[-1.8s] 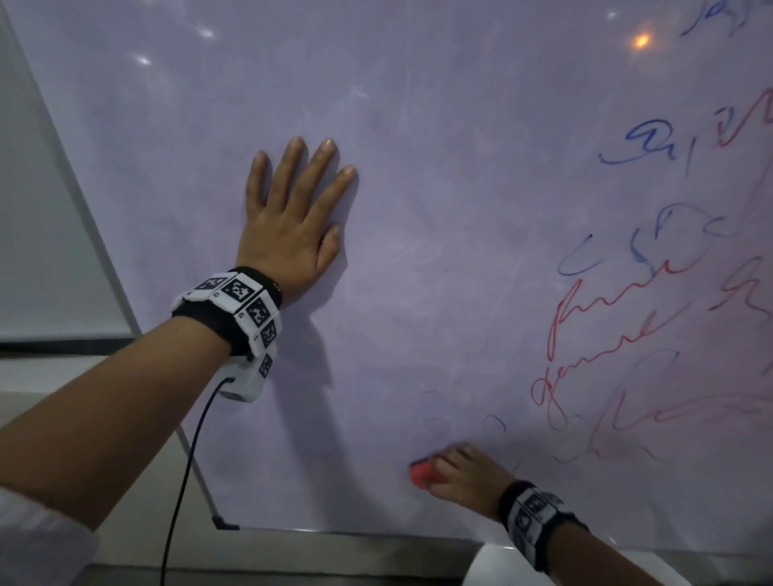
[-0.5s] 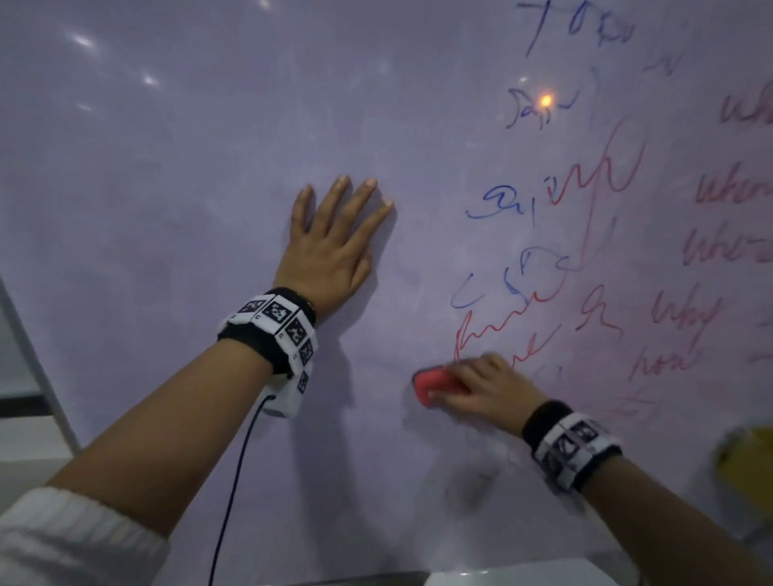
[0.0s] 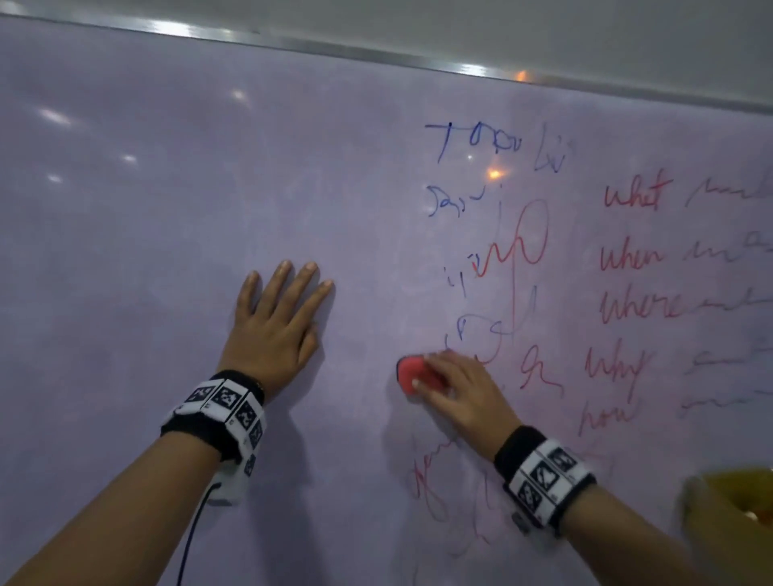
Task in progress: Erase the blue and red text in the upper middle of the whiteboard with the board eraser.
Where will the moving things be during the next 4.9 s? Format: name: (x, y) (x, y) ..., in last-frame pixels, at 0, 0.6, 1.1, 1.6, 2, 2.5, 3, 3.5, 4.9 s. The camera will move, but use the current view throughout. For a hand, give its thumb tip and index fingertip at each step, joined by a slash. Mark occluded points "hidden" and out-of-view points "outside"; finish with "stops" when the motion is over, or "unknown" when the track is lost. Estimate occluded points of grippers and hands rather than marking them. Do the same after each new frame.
red board eraser: (419, 375) (434, 210) (439, 100) (518, 122) (521, 170) (551, 189) (514, 377) (497, 328) (421, 479)
left hand: (310, 321)/(326, 274) (339, 266)/(341, 219) (346, 254)/(345, 206) (394, 258)/(390, 212) stops
right hand: (421, 377)/(416, 363) (427, 227)/(432, 198) (446, 112)/(436, 94) (526, 158)/(521, 133) (533, 192)/(521, 180) (552, 215)/(545, 197) (524, 409)/(509, 388) (490, 353)/(491, 329) (440, 486)/(419, 489)

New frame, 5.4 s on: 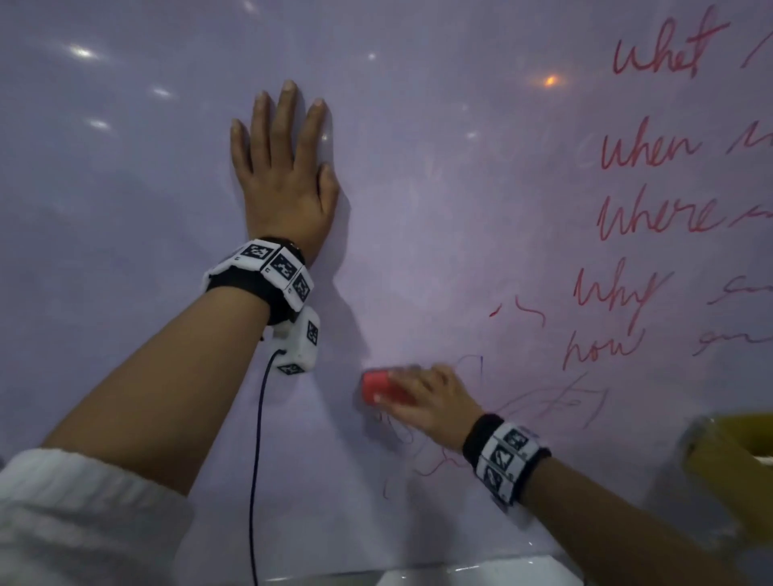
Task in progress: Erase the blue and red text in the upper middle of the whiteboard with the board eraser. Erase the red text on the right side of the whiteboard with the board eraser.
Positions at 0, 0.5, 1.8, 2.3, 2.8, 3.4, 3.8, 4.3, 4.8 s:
red board eraser: (386, 387) (371, 347) (388, 495) (498, 288) (387, 497) (509, 293) (459, 483) (486, 388) (585, 382)
left hand: (323, 160)/(312, 97) (320, 157)/(312, 96) (331, 218)/(324, 160) (333, 217)/(326, 160) (373, 212)/(380, 158) (376, 209)/(383, 155) (373, 210)/(379, 157) (431, 236)/(453, 183) (442, 236)/(458, 187)
right hand: (406, 393)/(380, 388) (386, 362)/(359, 349) (413, 508)/(406, 509) (487, 309)/(497, 283) (412, 500)/(395, 503) (504, 318)/(501, 291) (492, 507)/(465, 502) (473, 403)/(480, 374) (568, 385)/(591, 379)

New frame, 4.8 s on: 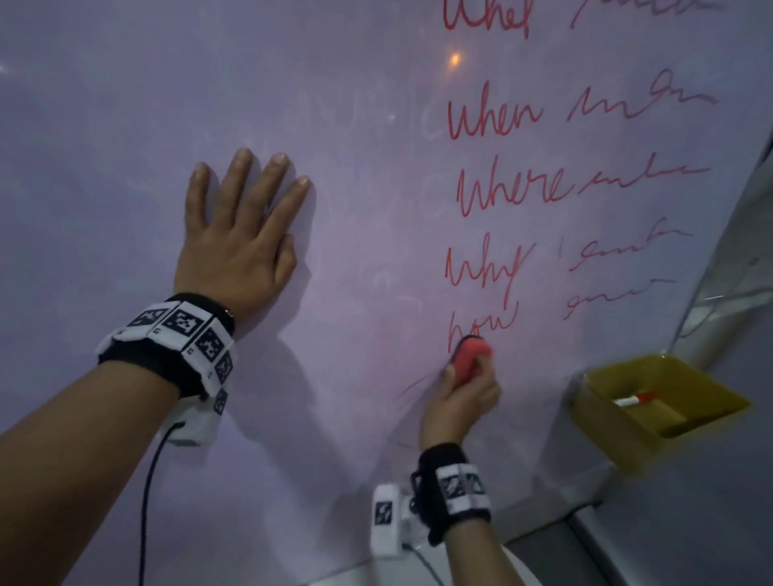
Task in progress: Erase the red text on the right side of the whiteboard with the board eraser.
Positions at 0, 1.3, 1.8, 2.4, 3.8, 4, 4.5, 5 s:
red board eraser: (470, 361) (428, 440) (504, 346) (431, 347) (458, 289) (541, 257) (500, 240) (492, 239)
left hand: (286, 226)/(293, 167) (288, 227)/(294, 166) (287, 227)/(294, 165) (286, 230)/(293, 165) (291, 226)/(298, 163) (353, 202)/(361, 140) (386, 178)/(393, 114) (385, 177)/(391, 115)
right hand: (454, 367)/(477, 357) (417, 436)/(440, 434) (487, 348)/(512, 343) (428, 358)/(441, 339) (448, 304)/(461, 279) (514, 260)/(539, 251) (480, 252)/(503, 230) (481, 260)/(490, 224)

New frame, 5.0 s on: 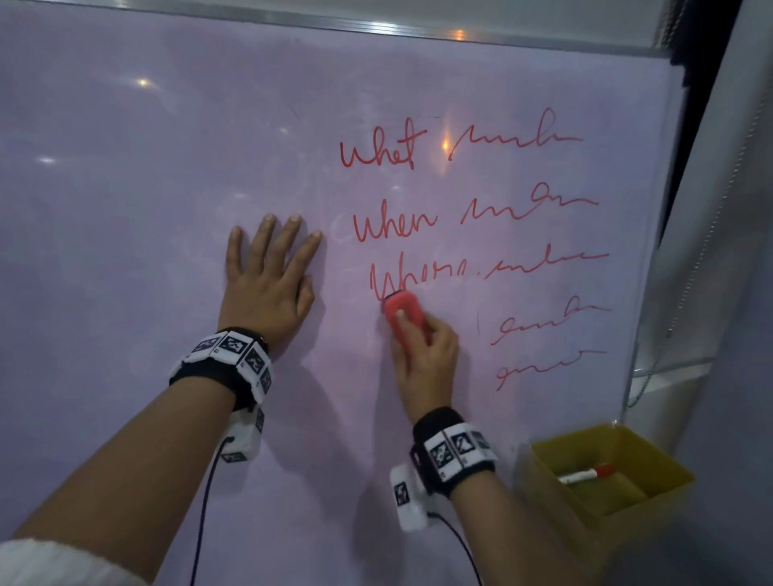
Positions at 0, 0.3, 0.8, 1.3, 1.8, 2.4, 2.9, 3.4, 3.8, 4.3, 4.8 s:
red board eraser: (405, 319) (487, 306) (495, 285) (474, 280) (438, 262) (351, 236) (342, 215) (324, 176) (337, 155) (372, 139) (483, 145)
right hand: (396, 337)/(401, 307) (461, 314)/(485, 299) (473, 289)/(497, 279) (449, 282)/(475, 271) (416, 272)/(436, 248) (340, 252)/(350, 223) (334, 233)/(337, 200) (322, 197)/(321, 167) (337, 174)/(340, 141) (370, 167)/(367, 132) (474, 169)/(482, 135)

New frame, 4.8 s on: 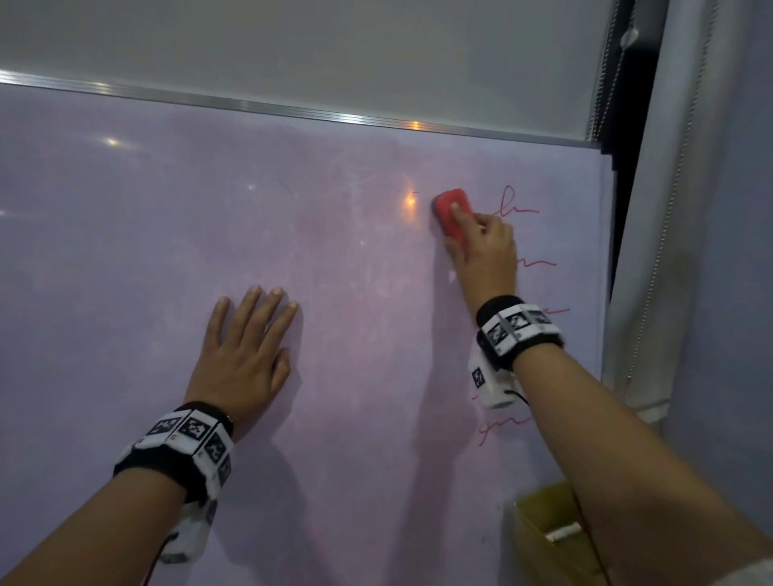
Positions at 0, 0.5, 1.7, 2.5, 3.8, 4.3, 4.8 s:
red board eraser: (455, 216) (491, 199) (524, 268) (578, 286) (553, 318) (465, 335) (457, 388)
left hand: (283, 344)/(286, 297) (294, 339)/(294, 293) (380, 317)/(385, 277) stops
right hand: (449, 237)/(454, 208) (486, 214)/(494, 187) (513, 276)/(529, 255) (568, 296)/(580, 274) (542, 326)/(560, 310) (458, 345)/(467, 321) (452, 405)/(453, 377)

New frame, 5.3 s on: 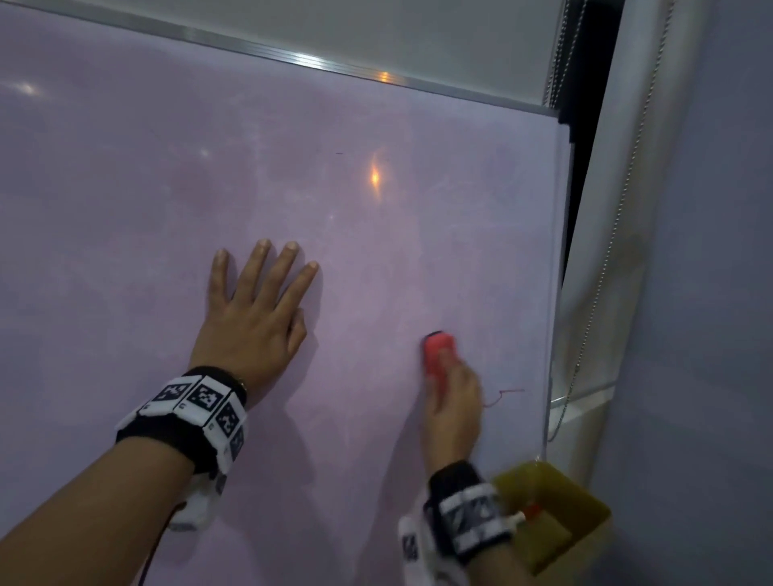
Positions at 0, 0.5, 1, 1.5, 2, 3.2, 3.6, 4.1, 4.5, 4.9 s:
red board eraser: (440, 360) (503, 351) (453, 400) (424, 420) (484, 389) (382, 321) (385, 196) (284, 95) (160, 119) (100, 63)
left hand: (298, 308)/(303, 258) (298, 306)/(304, 257) (298, 306)/(305, 257) (297, 305)/(303, 257) (299, 306)/(305, 256) (275, 316)/(287, 265) outside outside outside outside
right hand: (439, 372)/(450, 347) (496, 363)/(508, 346) (435, 399)/(459, 393) (405, 425)/(431, 415) (476, 404)/(492, 391) (380, 343)/(382, 308) (374, 215)/(394, 183) (275, 132)/(281, 89) (175, 157)/(164, 103) (94, 91)/(116, 32)

